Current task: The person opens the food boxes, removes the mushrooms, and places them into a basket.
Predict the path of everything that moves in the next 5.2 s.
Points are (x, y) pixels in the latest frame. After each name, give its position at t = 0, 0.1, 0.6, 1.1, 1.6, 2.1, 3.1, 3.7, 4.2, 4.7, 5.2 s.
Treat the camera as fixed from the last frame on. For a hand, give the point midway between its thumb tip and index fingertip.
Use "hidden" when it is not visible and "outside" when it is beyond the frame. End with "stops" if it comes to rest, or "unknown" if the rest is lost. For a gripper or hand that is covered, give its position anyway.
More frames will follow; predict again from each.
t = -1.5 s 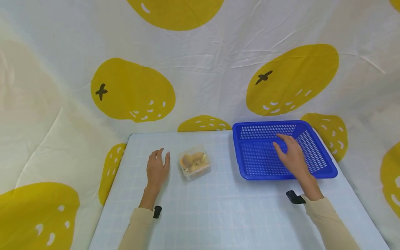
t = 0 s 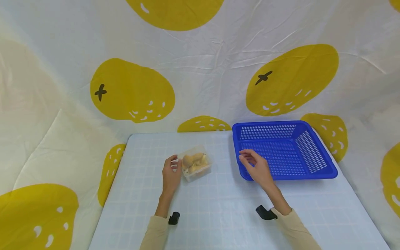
left hand: (178, 159) (178, 159) (178, 161) (183, 163) (187, 168) (189, 172) stops
right hand: (240, 156) (237, 157) (223, 165) (211, 173) (205, 180) (203, 178) (201, 177) (202, 178) (201, 177) (201, 174) (208, 160)

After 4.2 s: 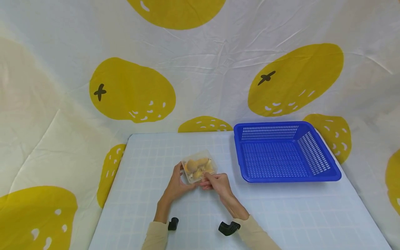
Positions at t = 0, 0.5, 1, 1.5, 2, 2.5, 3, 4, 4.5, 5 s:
left hand: (190, 173) (190, 174) (190, 174) (185, 169) (183, 167) (184, 166) (182, 166) (182, 166) (182, 162) (183, 162)
right hand: (202, 178) (202, 175) (209, 162) (210, 159) (208, 154) (204, 144) (201, 135) (202, 147) (198, 165) (200, 165)

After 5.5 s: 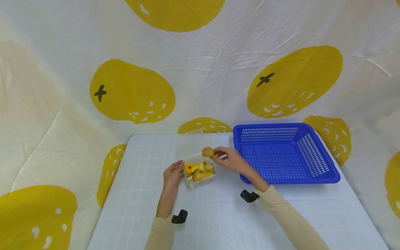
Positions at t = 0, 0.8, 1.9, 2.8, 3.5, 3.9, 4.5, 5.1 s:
tan long-stemmed mushroom: (211, 153) (237, 147) (251, 159) (250, 164) stops
right hand: (211, 158) (239, 148) (254, 161) (250, 162) (232, 152) (218, 154) (204, 164) (197, 173)

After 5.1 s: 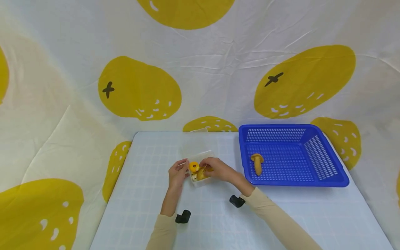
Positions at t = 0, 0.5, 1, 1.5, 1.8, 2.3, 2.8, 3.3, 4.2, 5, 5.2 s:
tan long-stemmed mushroom: (203, 174) (202, 174) (202, 171) (208, 164) (215, 161) (231, 158) (251, 157) (266, 160) (272, 170) (275, 170) (275, 170)
right hand: (201, 172) (200, 174) (200, 170) (206, 159) (214, 155) (232, 152) (253, 149) (269, 153) (274, 164) (259, 155) (254, 154)

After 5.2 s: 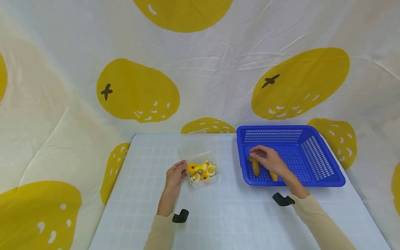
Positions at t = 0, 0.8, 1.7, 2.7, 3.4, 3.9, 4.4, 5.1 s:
small yellow trumpet-shaped mushroom: (202, 167) (202, 167) (202, 167) (201, 167) (210, 162) (229, 159) (243, 157) (265, 157)
right hand: (252, 155) (226, 157) (203, 165) (197, 170) (211, 159) (229, 154) (246, 150) (269, 150)

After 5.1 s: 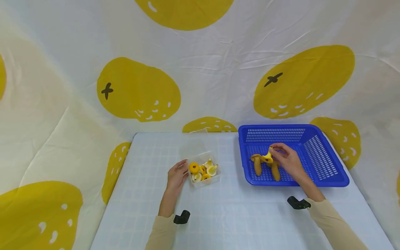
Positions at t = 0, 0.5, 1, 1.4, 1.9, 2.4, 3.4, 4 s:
small yellow trumpet-shaped mushroom: (267, 157) (282, 161) (286, 169) stops
right hand: (272, 149) (284, 154) (286, 164) (284, 162) (277, 155) (260, 153) (217, 157) (208, 165)

